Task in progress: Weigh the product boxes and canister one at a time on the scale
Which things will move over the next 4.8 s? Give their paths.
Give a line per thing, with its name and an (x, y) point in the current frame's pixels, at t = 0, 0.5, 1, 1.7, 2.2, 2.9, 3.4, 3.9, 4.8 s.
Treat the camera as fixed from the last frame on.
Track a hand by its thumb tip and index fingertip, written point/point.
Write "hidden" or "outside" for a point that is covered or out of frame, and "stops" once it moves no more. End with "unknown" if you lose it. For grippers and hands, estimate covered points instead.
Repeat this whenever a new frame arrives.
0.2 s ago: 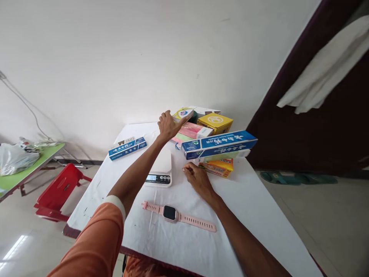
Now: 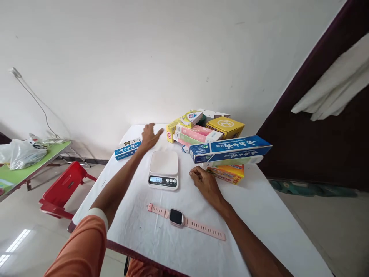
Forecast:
black and white R&O box: (131, 142) (133, 142) (130, 142) (152, 145) (167, 158) (163, 159) (163, 153) (223, 135) (227, 141)
left hand: (163, 128)/(156, 124) (140, 142)/(132, 143) (124, 151)/(121, 149) (143, 153)/(140, 148) (158, 164)/(157, 155) (145, 149)/(138, 135) (156, 157)/(152, 149) (212, 144)/(205, 132) (132, 156)/(126, 148)

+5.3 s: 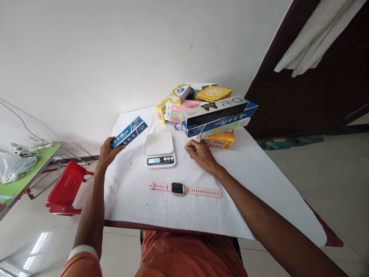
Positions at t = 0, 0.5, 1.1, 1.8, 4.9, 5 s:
blue toothpaste box: (129, 134) (155, 141) (157, 142) (158, 142) (239, 160) (239, 160)
left hand: (125, 146)/(118, 139) (145, 149)/(142, 140) (142, 143)/(135, 131) (148, 145)/(137, 128) (198, 93)/(190, 86) (192, 91)/(180, 82)

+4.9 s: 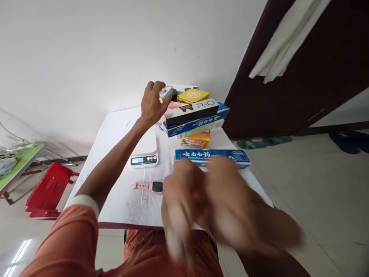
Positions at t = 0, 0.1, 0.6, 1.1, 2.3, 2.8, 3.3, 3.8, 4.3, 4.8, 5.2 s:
small yellow and white soap box: (165, 94) (164, 96) (162, 94) (137, 136) (143, 145) (143, 144) (115, 129) stops
pink and white box: (175, 105) (175, 105) (175, 105) (175, 105) (175, 105) (175, 105) (175, 105) (175, 105) (169, 107) (167, 108) (154, 107)
left hand: (174, 97)/(168, 90) (172, 95)/(161, 86) (163, 100)/(157, 93) (138, 144)/(136, 132) (127, 138)/(120, 131) (142, 149)/(140, 139) (118, 131)/(111, 128) (160, 115)/(159, 96) (164, 117)/(170, 103) (163, 115)/(168, 105) (145, 118)/(146, 106)
right hand: (226, 250)/(187, 220) (166, 187)/(161, 186) (165, 170)/(172, 176) (162, 169)/(169, 175) stops

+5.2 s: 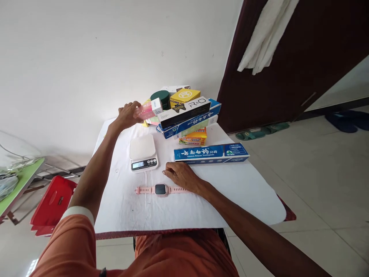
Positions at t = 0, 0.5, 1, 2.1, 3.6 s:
pink and white box: (148, 110) (145, 143) (143, 147) (143, 147) (112, 146)
left hand: (141, 122)/(141, 110) (139, 152)/(139, 142) (135, 145)/(129, 134) (127, 149)/(121, 141) (111, 151)/(111, 142)

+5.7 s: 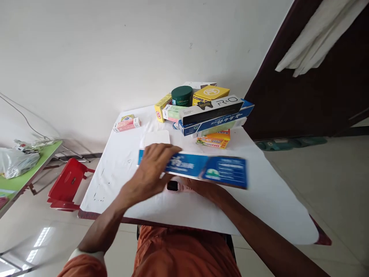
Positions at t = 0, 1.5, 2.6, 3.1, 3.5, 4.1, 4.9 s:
black and white R&O box: (211, 110) (211, 110) (211, 110) (211, 110) (211, 110) (215, 107) (154, 136)
blue toothpaste box: (193, 168) (153, 141) (125, 133) (123, 123) stops
left hand: (176, 170)/(186, 150) (128, 135)/(123, 127) (129, 138)/(125, 130) (126, 125)/(124, 121) (135, 122)/(129, 111) (211, 118)/(202, 108) (150, 144)/(149, 136)
right hand: (185, 176)/(179, 179) (179, 154)/(182, 157) stops

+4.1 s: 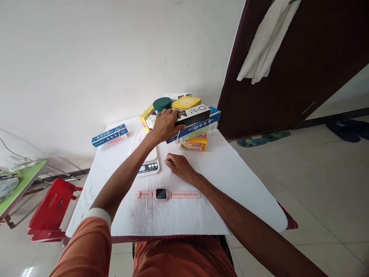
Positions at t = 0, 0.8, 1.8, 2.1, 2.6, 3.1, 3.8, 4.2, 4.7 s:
black and white R&O box: (189, 116) (140, 147) (143, 152) (143, 152) (139, 145) (110, 130) (106, 130) stops
blue toothpaste box: (196, 126) (196, 126) (196, 126) (196, 126) (196, 126) (196, 126) (196, 126) (194, 123) (144, 122)
left hand: (187, 126)/(179, 117) (137, 155)/(136, 147) (117, 152)/(107, 143) (136, 154)/(128, 142) (134, 151)/(133, 143) (109, 134)/(108, 130) (171, 130)/(163, 113) (196, 130)/(186, 123) (145, 131)/(139, 122)

